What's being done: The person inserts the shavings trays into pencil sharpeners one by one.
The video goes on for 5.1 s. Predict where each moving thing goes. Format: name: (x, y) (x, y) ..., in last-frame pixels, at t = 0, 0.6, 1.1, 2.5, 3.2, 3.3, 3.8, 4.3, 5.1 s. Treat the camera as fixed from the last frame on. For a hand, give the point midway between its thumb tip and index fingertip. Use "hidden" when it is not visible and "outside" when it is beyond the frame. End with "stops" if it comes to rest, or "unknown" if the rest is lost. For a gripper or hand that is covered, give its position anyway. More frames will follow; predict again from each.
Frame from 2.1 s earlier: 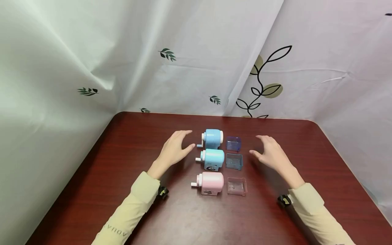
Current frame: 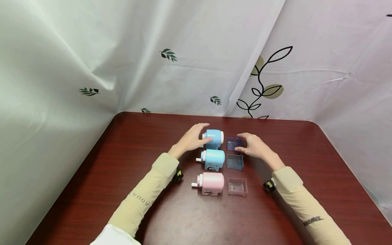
purple transparent shavings tray: (234, 144) (234, 144) (234, 144) (233, 143) (230, 145) (229, 144) (226, 144) stops
left hand: (208, 132) (212, 134) (215, 137) stops
right hand: (236, 143) (235, 144) (235, 145) (233, 145) (228, 145) (228, 146) (225, 146) (222, 145) (221, 146)

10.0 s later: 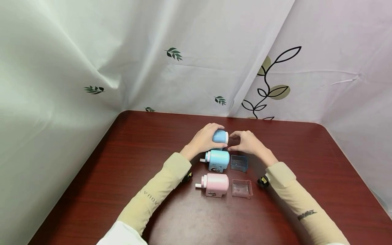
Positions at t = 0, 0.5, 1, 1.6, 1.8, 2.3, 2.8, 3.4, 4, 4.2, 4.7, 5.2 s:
left hand: (223, 137) (224, 138) (226, 143) (224, 151) (224, 154) (224, 159) stops
right hand: (228, 144) (231, 145) (237, 147) (240, 152) (240, 153) (240, 161) (241, 165) (241, 167) (241, 166) (240, 166) (237, 165) (234, 166)

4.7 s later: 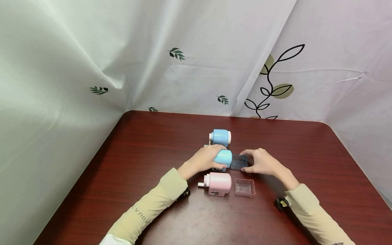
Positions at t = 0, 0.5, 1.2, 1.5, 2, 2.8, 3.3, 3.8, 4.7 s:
blue transparent shavings tray: (239, 163) (236, 163) (235, 164) (235, 164) (232, 164) stops
right hand: (240, 165) (237, 165) (235, 165) (235, 167) (232, 166) (229, 166) stops

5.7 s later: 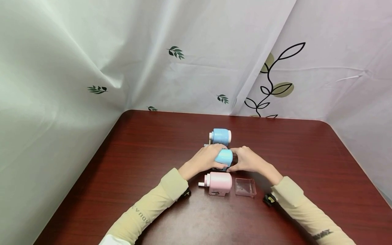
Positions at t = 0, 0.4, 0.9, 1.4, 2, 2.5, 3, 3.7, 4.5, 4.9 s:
left hand: (225, 159) (225, 159) (225, 159) (225, 158) (225, 154) (227, 161) (225, 173) (224, 185) stops
right hand: (225, 165) (224, 165) (224, 165) (224, 165) (235, 159) (240, 164) (245, 177) (246, 189) (247, 191) (240, 191)

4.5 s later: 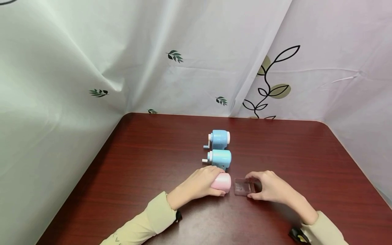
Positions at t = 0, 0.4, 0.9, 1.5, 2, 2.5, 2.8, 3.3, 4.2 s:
pink transparent shavings tray: (244, 187) (238, 188) (236, 188) (232, 189) (230, 190) (229, 192) (229, 192) (229, 192) hidden
right hand: (246, 190) (239, 191) (238, 190) (235, 192) (230, 192) stops

